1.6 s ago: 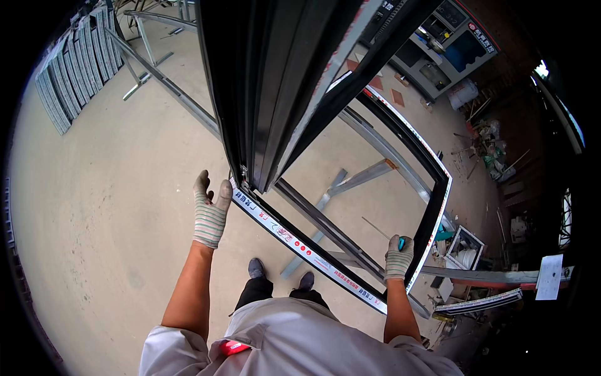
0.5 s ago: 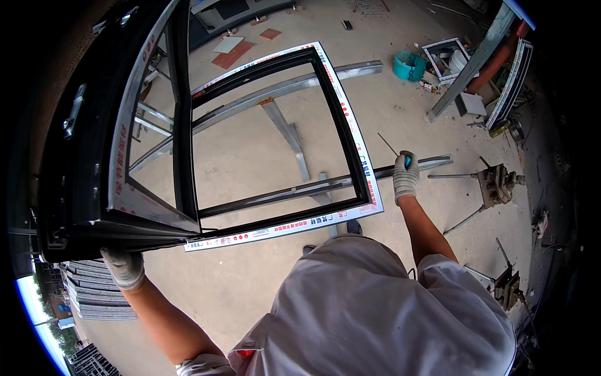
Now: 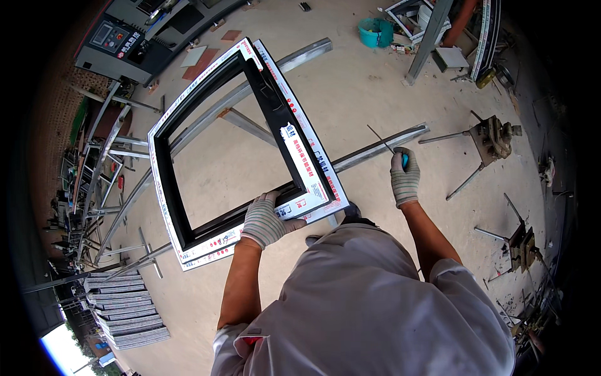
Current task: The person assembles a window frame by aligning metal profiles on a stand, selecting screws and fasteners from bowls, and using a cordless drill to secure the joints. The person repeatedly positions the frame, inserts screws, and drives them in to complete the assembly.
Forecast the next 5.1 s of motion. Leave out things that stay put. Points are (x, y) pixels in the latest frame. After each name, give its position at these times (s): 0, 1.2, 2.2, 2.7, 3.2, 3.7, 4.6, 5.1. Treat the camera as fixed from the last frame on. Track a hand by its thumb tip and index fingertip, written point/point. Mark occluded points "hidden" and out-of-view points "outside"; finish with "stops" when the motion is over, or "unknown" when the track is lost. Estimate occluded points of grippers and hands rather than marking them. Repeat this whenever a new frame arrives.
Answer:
black window sash with white printed tape: (235, 150) (230, 148) (227, 149) (231, 143) (232, 139) (236, 133) (229, 98) (215, 95)
teal T-handle hex key: (398, 155) (405, 177) (433, 173) (483, 148) (463, 131) (432, 57) (389, 20) (326, 10)
left hand: (299, 225)/(276, 193) (303, 154)/(300, 168) (301, 158)/(291, 170) (302, 151)/(287, 166) (304, 154)/(287, 169) (304, 153)/(287, 176) (279, 108)/(277, 122) (262, 112)/(263, 110)
right hand: (397, 153)/(396, 152) (403, 176)/(401, 174) (433, 169)/(430, 169) (483, 145)/(480, 145) (462, 129)/(461, 130) (429, 55)/(428, 57) (387, 21)/(389, 22) (356, 2)/(360, 4)

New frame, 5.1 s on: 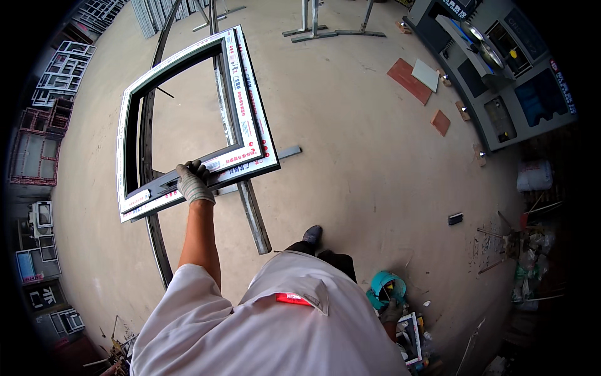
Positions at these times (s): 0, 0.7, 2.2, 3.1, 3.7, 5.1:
black window sash with white printed tape: (186, 118) (188, 128) (192, 135) (133, 0) outside outside
teal T-handle hex key: (380, 258) (407, 125) (225, 140) hidden hidden hidden
left hand: (179, 164)/(191, 161) (216, 178)/(212, 178) (233, 190)/(218, 205) (228, 186)/(216, 197) stops
right hand: (395, 296)/(393, 299) (400, 127)/(397, 123) (226, 140)/(227, 141) outside unknown

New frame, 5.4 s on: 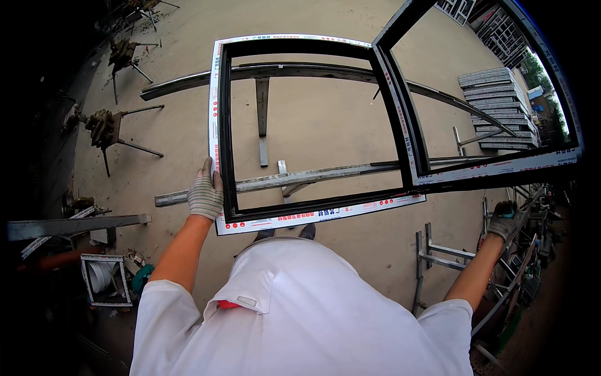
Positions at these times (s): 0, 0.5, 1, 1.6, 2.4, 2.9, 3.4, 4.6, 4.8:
teal T-handle hex key: (508, 212) (443, 252) (367, 281) (354, 322) (322, 369) outside outside outside outside
left hand: (215, 174)/(207, 158) (211, 176)/(208, 160) (210, 174)/(207, 157) (222, 176)/(210, 160) (320, 256)/(317, 256) (371, 278)/(369, 277) (387, 300)/(385, 299) (377, 347)/(374, 346) (383, 347)/(381, 346)
right hand: (519, 208)/(514, 202) (367, 293)/(362, 294) (364, 276)/(360, 276) (353, 317)/(350, 316) (326, 367)/(324, 365) (293, 363)/(291, 362) outside outside outside

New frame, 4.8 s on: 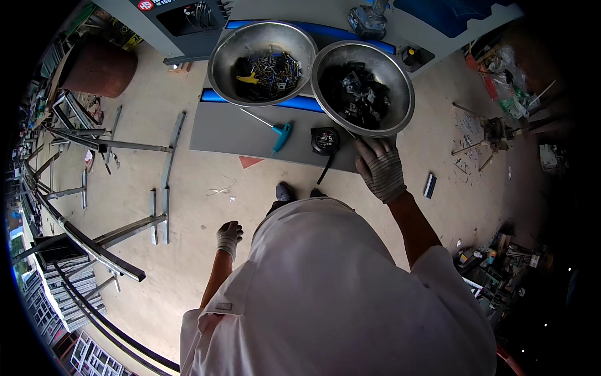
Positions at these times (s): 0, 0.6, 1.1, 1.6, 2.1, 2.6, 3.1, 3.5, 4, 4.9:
teal T-handle hex key: (355, 137) (371, 149) (371, 149) (371, 149) (371, 149) (371, 149) hidden hidden hidden hidden
handful of small screws: hidden hidden hidden hidden (273, 68) (271, 62) (275, 59) (273, 51) (266, 53) (262, 76)
left hand: (236, 222)/(238, 222) (213, 188)/(216, 187) (262, 82)/(260, 75) (284, 77)/(280, 73) (279, 78)/(277, 75) (277, 59)/(275, 62) (267, 49)/(275, 53) (265, 52)/(275, 50) (261, 55)/(270, 50) (235, 69)/(249, 56)
right hand: (360, 158)/(358, 142) (416, 80)/(416, 72) (384, 67)/(382, 60) (386, 68)/(384, 60) (386, 68)/(385, 61) (386, 66)/(384, 60) (323, 49)/(321, 46) (279, 54)/(282, 50) (275, 56)/(277, 49) (270, 34)/(270, 34)

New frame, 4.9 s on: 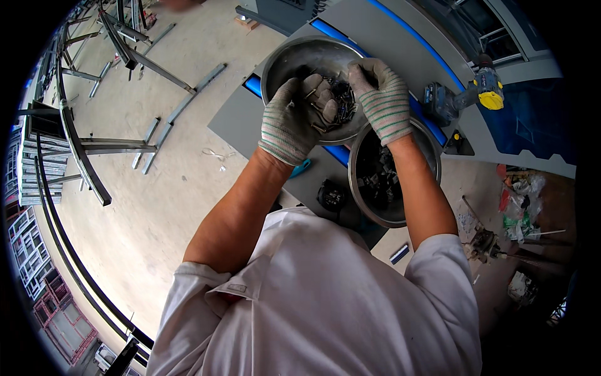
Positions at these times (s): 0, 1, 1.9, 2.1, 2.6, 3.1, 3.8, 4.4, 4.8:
handful of small screws: (316, 105) (244, 100) (251, 101) (254, 99) (270, 93) (259, 96) (247, 97) stops
left hand: (295, 81)/(317, 79) (232, 80)/(236, 85) (242, 80)/(247, 86) (245, 79)/(253, 83) (258, 71)/(269, 75) (249, 76)/(256, 78) (240, 78)/(244, 82) stops
right hand: (351, 69)/(350, 68) (317, 95)/(325, 83) (322, 89)/(330, 83) (331, 79)/(335, 76) (334, 81)/(335, 78) (328, 93)/(334, 82) (310, 107)/(306, 96) (314, 103)/(302, 92) (319, 100)/(306, 94)

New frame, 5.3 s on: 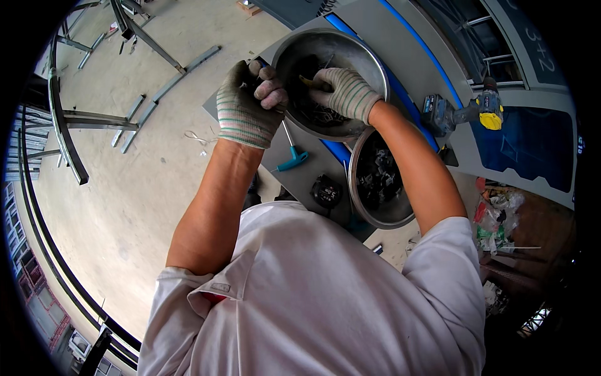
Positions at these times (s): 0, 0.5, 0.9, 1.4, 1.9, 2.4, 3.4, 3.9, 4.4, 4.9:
handful of small screws: (253, 86) (276, 83) (297, 82) (314, 84) (310, 84) (313, 86) (327, 97) (339, 106) (309, 112) (240, 163)
gray and yellow cordless drill: (464, 113) (464, 113) (464, 113) (464, 113) (464, 113) (464, 113) (464, 113) (464, 113) (459, 111) (479, 115)
left hand: (244, 63)/(254, 66) (268, 58)/(279, 62) (291, 59)/(303, 63) (296, 65)/(314, 60) (296, 63)/(312, 59) (296, 63)/(326, 54) (327, 76)/(348, 88) (338, 87)/(352, 99) (301, 101)/(317, 111) (228, 156)/(244, 169)
right hand: (314, 96)/(316, 87) (347, 76)/(340, 79) (350, 72)/(341, 75) (328, 82)/(326, 84) (338, 81)/(331, 74) (350, 78)/(346, 71) (344, 90)/(342, 84) (357, 105)/(359, 93) (453, 102)/(463, 104) (482, 97)/(487, 100)

